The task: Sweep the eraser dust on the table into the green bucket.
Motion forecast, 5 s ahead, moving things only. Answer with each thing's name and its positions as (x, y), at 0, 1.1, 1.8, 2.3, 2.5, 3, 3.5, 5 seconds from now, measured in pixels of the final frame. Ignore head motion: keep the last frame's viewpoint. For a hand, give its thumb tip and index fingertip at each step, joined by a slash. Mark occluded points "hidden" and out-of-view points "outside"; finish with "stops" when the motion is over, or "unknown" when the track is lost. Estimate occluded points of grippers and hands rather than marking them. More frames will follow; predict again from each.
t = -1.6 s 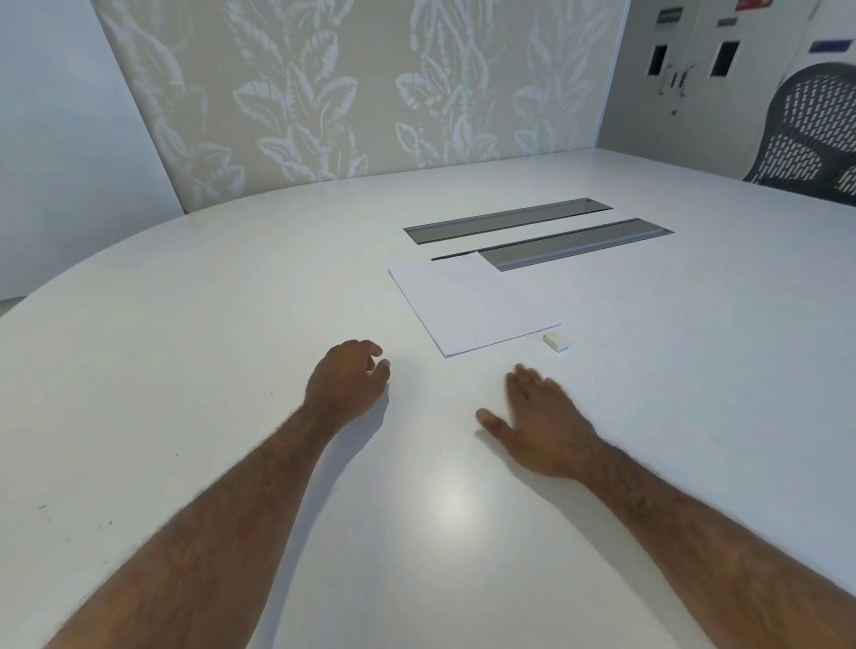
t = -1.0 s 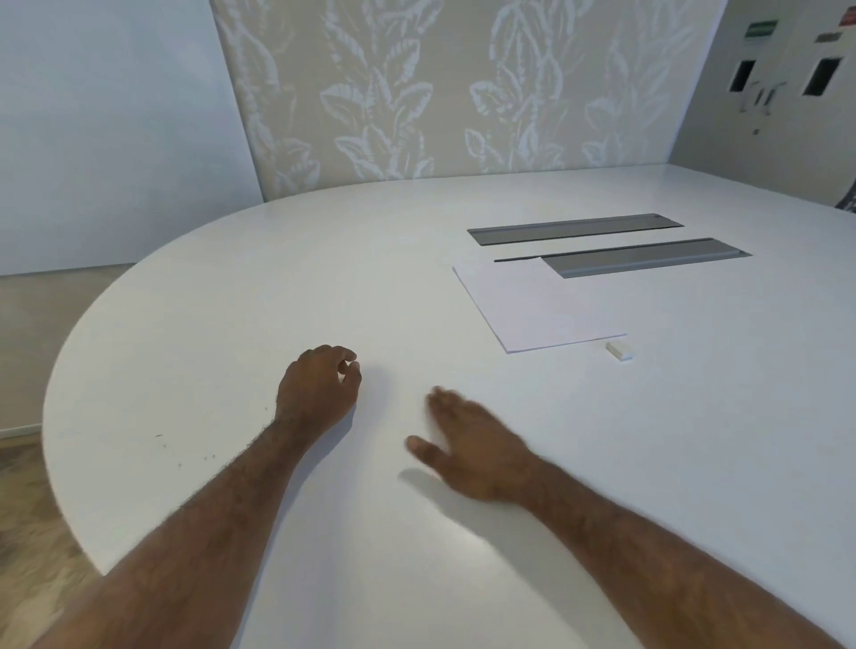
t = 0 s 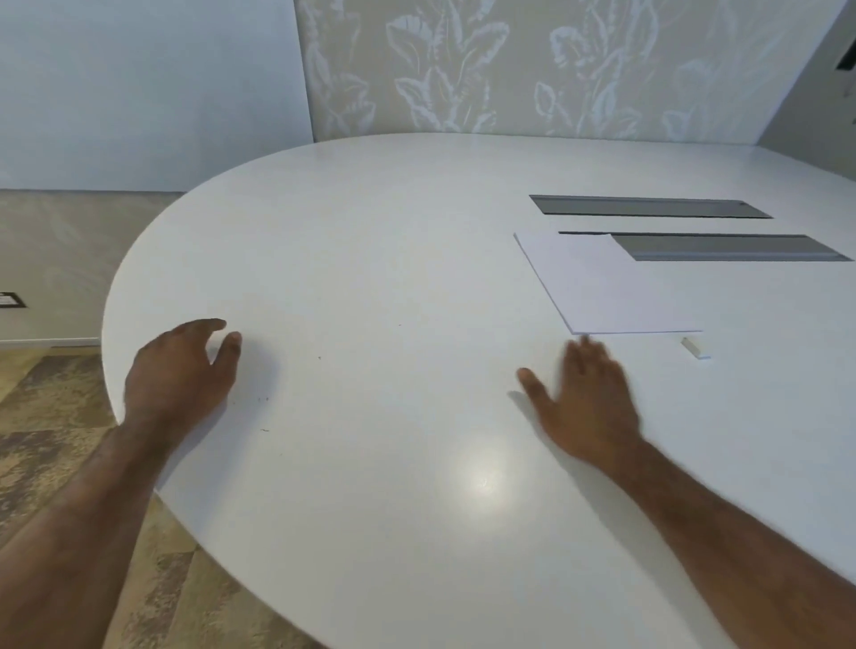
eraser dust: (263, 409) (263, 409) (263, 409) (214, 400) (218, 406) (227, 420) (246, 431) (246, 431)
left hand: (231, 336)/(219, 327) (164, 348)/(156, 324) (197, 358)/(194, 319) (239, 394)/(247, 339) (269, 427)/(284, 358) (221, 363)/(227, 323) (234, 371)/(241, 329) (231, 367)/(241, 328)
right hand: (525, 376)/(577, 347) (231, 404)/(268, 348) (288, 373)/(290, 344) (243, 403)/(270, 355) (386, 352)/(423, 328) (208, 434)/(243, 373) (298, 399)/(358, 356) (213, 423)/(251, 367)

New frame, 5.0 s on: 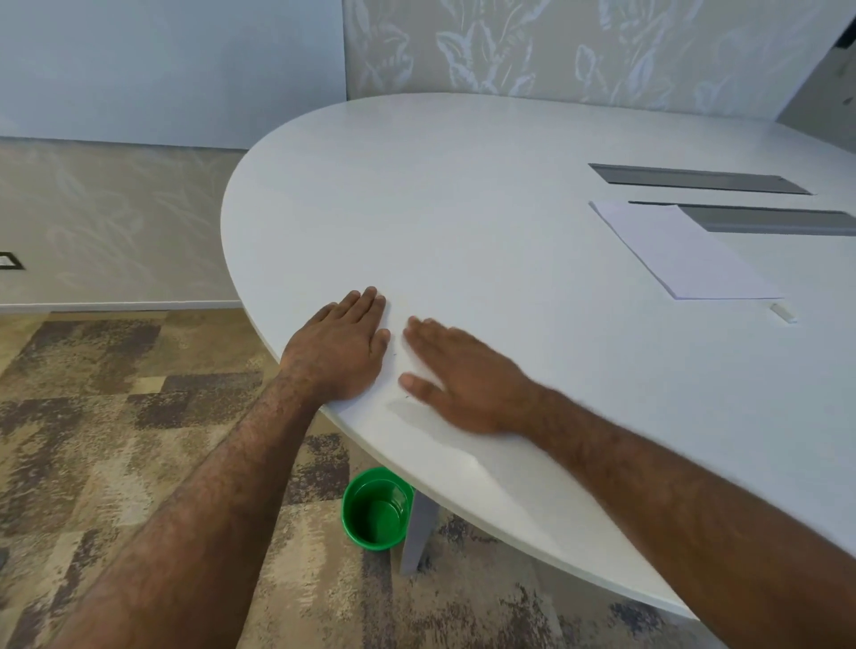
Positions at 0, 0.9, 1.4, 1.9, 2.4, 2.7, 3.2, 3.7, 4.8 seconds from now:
green plastic bucket: (379, 508) (379, 508) (379, 508) (379, 508) (379, 508) (379, 508) (379, 508) (369, 506) (156, 510)
left hand: (382, 325)/(378, 288) (372, 332)/(367, 291) (369, 358)/(353, 326) (351, 365)/(339, 333) (251, 501)/(246, 490) (277, 539)/(275, 536) (329, 534)/(319, 540) (353, 528)/(351, 536) (133, 564)/(125, 585)
right hand: (403, 376)/(409, 325) (407, 392)/(445, 332) (433, 416)/(478, 360) (371, 374)/(405, 304) (235, 492)/(238, 475) (288, 524)/(303, 518) (363, 529)/(370, 549) (377, 543)/(374, 547) (146, 506)/(175, 464)

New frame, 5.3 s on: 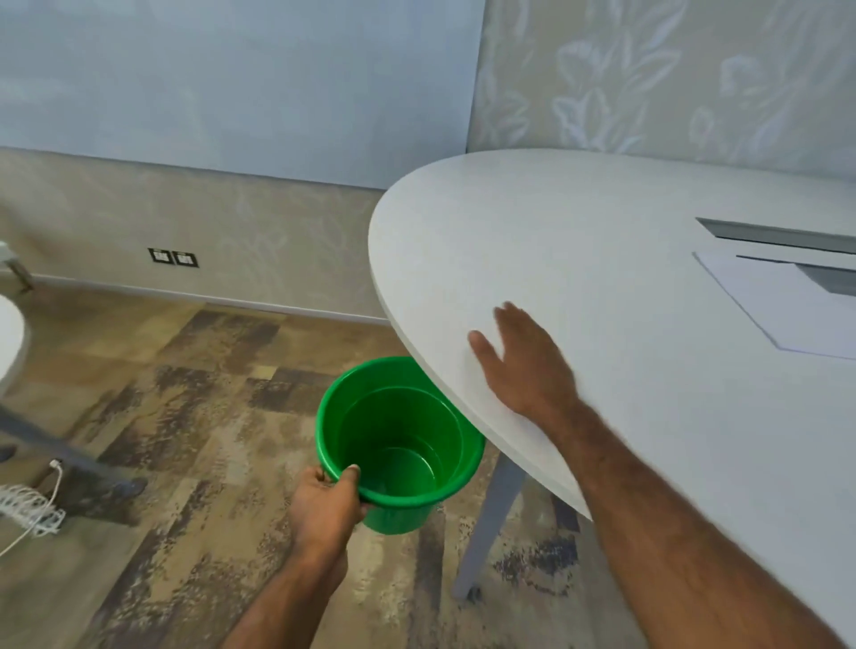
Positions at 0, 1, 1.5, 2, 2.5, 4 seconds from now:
green plastic bucket: (399, 439) (404, 435) (414, 432) (390, 436) (381, 435) (436, 530)
left hand: (347, 468)/(344, 473) (378, 459)/(373, 462) (369, 456)/(365, 458) (354, 458)/(350, 461) (342, 468)/(337, 470) (412, 588)/(407, 580)
right hand: (474, 335)/(501, 308) (394, 395)/(440, 347) (439, 362)/(483, 332) (371, 416)/(390, 391) (399, 475)/(405, 487) (436, 559)/(432, 579)

